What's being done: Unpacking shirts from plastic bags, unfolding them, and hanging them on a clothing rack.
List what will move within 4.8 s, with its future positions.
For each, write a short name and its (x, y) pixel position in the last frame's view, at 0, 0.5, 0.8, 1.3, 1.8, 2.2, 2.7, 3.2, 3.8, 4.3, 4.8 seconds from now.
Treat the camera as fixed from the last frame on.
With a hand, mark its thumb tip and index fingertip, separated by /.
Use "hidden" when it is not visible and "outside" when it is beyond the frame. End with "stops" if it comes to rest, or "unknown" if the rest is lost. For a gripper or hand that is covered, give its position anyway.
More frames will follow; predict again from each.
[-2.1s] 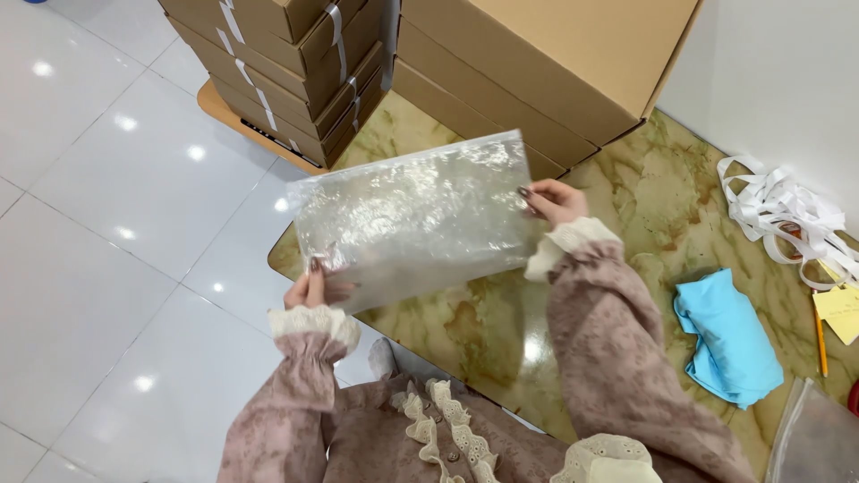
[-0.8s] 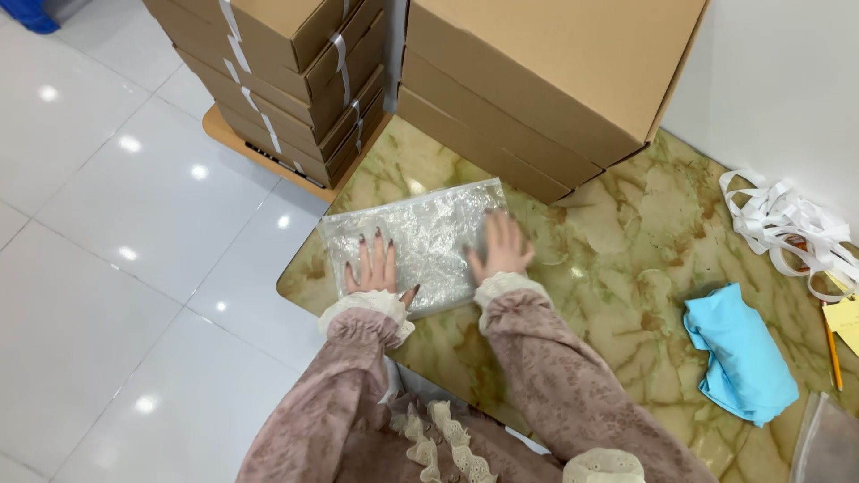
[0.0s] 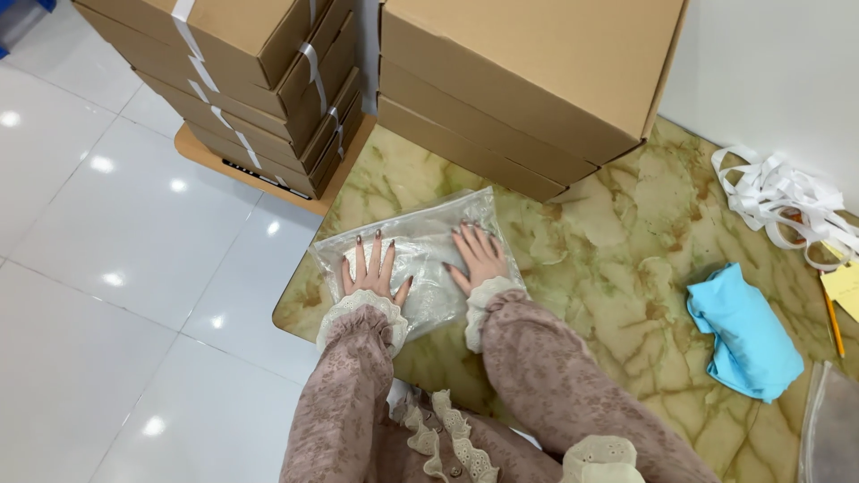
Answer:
clear plastic zip bag: (419, 263) (437, 273) (437, 286) (546, 359) outside outside outside stops
light blue polo shirt: (745, 333) (745, 333) (745, 333) (745, 333) (745, 333) (745, 333) (745, 333) (746, 328) (700, 302) (705, 318) (726, 331)
left hand: (409, 280)/(391, 245) (386, 262)/(368, 234) (407, 257)/(392, 240) (519, 347)/(514, 340) outside/(747, 482) outside/(800, 473) (775, 452)/(758, 438) (693, 389)/(682, 385) (671, 331)/(656, 326) (726, 330)/(690, 329) (762, 365)/(754, 349)
right hand: (446, 266)/(451, 233) (491, 311)/(511, 306) (465, 317)/(478, 314) (592, 392)/(594, 389) outside outside (848, 481)/outside (751, 360)/(793, 332) (742, 328)/(745, 312) (745, 328)/(741, 326) (771, 343)/(771, 337)

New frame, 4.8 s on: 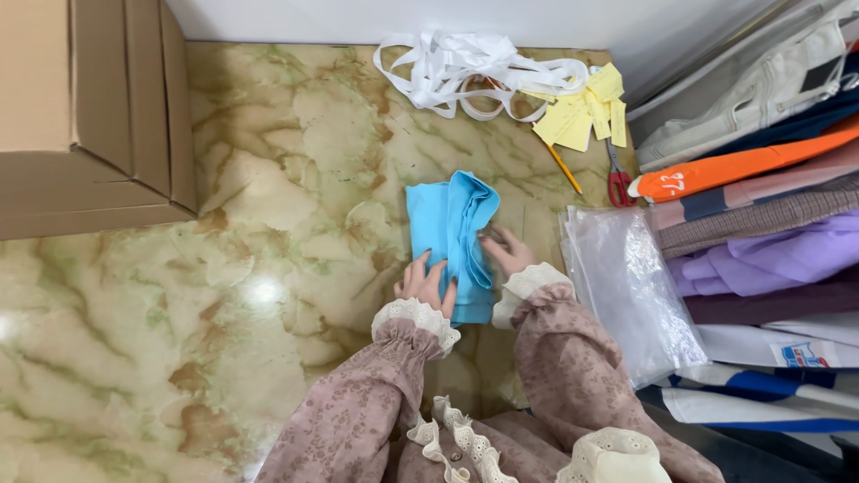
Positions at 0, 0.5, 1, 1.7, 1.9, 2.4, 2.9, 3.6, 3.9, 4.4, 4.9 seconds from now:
light blue polo shirt: (452, 244) (455, 246) (469, 240) (434, 254) (425, 256) (423, 258) (396, 266) (365, 278) (365, 277) (366, 272) (357, 289)
left hand: (453, 281)/(447, 266) (454, 297)/(460, 282) (488, 318)/(469, 262) (332, 280)/(310, 270) (372, 292)/(320, 265) (346, 300)/(313, 271) (332, 303)/(267, 280) (173, 359)/(168, 360) (200, 349)/(144, 362) (244, 340)/(198, 333) (197, 418)/(198, 412)
right hand: (480, 239)/(490, 227) (494, 246)/(498, 244) (493, 256)/(500, 241) (386, 291)/(383, 265) (412, 268)/(419, 237) (429, 283)/(439, 243) (431, 285)/(438, 244) (451, 278)/(457, 236) (453, 268)/(459, 234) (337, 272)/(358, 235) (286, 360)/(297, 344)

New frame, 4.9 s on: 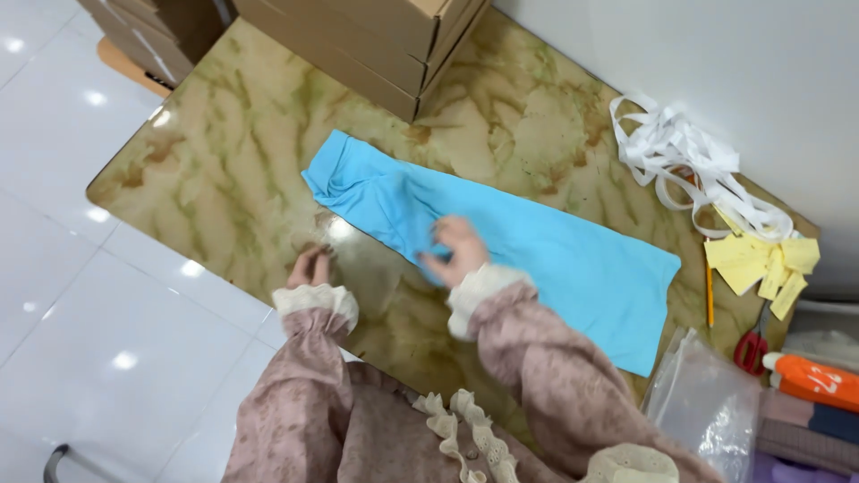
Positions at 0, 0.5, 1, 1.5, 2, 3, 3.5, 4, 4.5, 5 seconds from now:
light blue polo shirt: (494, 248) (489, 264) (465, 239) (477, 240) (485, 231) (503, 214) (505, 229) (501, 244) (491, 249) (483, 295)
left hand: (329, 247)/(328, 245) (326, 308)/(311, 310) (313, 335)/(307, 341) (377, 262)/(358, 241) (446, 220)/(425, 188) (450, 217)/(431, 186) (429, 230)/(422, 196) (399, 253)/(390, 219) (328, 246)/(304, 231) (310, 277)/(284, 261)
right hand: (421, 254)/(438, 249) (392, 322)/(411, 315) (544, 88)/(557, 80) (561, 244)/(577, 230) (556, 264)/(565, 261) (631, 324)/(655, 329) (655, 368)/(658, 372) (620, 398)/(631, 408) (599, 386)/(607, 393) (562, 311)/(574, 306)

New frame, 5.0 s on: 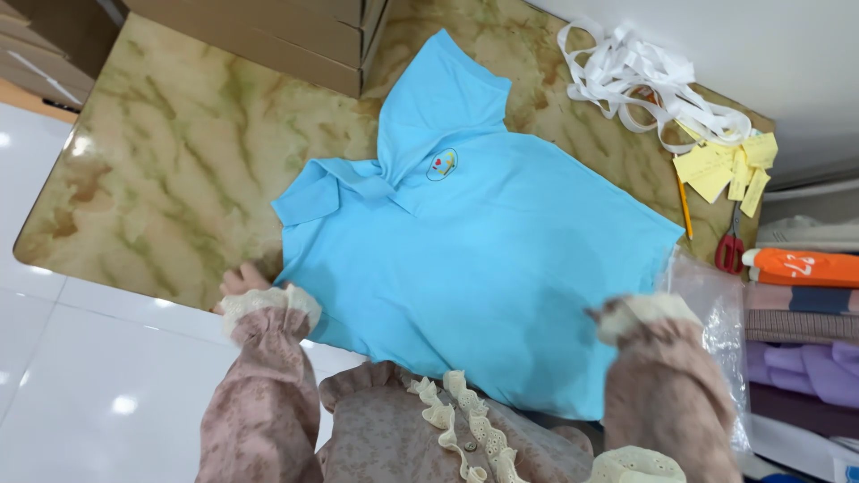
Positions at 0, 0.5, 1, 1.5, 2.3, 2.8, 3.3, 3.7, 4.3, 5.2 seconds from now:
light blue polo shirt: (470, 262) (449, 250) (439, 239) (431, 231) (439, 255) (474, 344) outside outside outside outside
left hand: (289, 285)/(257, 274) (315, 234)/(268, 212) (312, 229)/(265, 208) (287, 203)/(262, 205) (321, 205)/(307, 208) (316, 348)/(324, 342) outside outside outside outside
right hand: (549, 259)/(558, 251) (411, 172)/(381, 139) (409, 110)/(407, 108) (353, 131)/(346, 98) (389, 143)/(387, 133) (440, 236)/(437, 230) (474, 434)/(464, 421) outside outside outside

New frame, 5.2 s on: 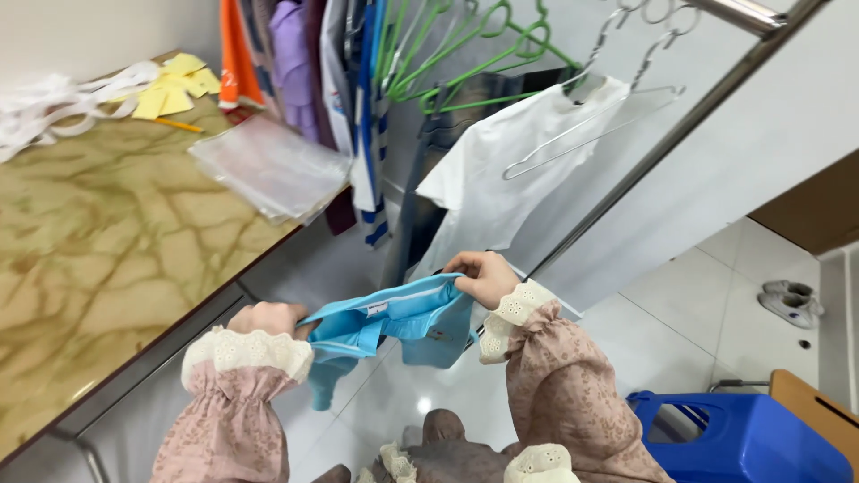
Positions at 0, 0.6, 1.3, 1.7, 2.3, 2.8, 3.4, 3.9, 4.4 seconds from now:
light blue polo shirt: (389, 329) (435, 307) (407, 313) (366, 308) (251, 380) (125, 446) (92, 459) (155, 444) (138, 449)
silver wire hanger: (611, 114) (608, 113) (616, 100) (548, 229) (315, 353) (229, 345) (230, 346) (125, 410) (123, 397)
left hand: (309, 329)/(306, 339) (404, 270)/(398, 283) (370, 280)/(368, 292) (330, 276)/(329, 280) (201, 346)/(207, 346) (45, 413)/(47, 417) outside (103, 384)/(97, 400) (146, 366)/(129, 373)
right hand: (459, 283)/(444, 274) (593, 107)/(590, 112) (609, 96)/(600, 89) (535, 245)/(527, 229) (339, 340)/(324, 328) (297, 307)/(287, 311) (291, 304)/(289, 310) (206, 357)/(201, 366) (204, 349)/(195, 360)

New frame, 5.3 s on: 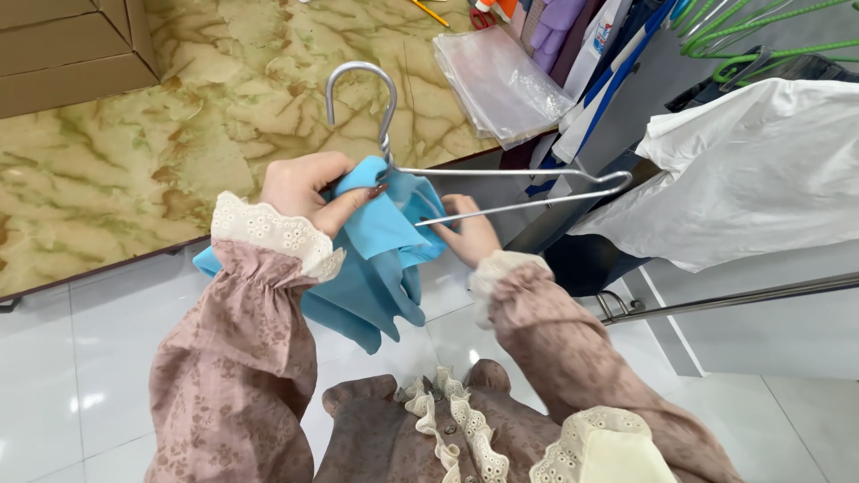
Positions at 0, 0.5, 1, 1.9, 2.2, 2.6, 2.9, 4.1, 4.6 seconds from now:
light blue polo shirt: (369, 255) (364, 272) (409, 229) (443, 280) (520, 304) (634, 372) (723, 358) (802, 224) (716, 276)
silver wire hanger: (392, 188) (322, 232) (388, 208) (475, 230) (584, 291) (746, 364) outside outside hidden
left hand: (378, 187)/(362, 190) (299, 235)/(294, 231) (377, 221)/(372, 217) (390, 211)/(383, 200) (486, 221)/(486, 191) (609, 269)/(610, 253) (643, 271)/(635, 258) (572, 227)/(566, 217) (395, 239)/(386, 235)
right hand: (432, 223)/(443, 203) (494, 187)/(492, 194) (440, 203)/(447, 220) (541, 262)/(568, 277) (631, 353)/(649, 379) (731, 434)/(707, 423) (848, 318)/(831, 351) outside (459, 198)/(464, 175)

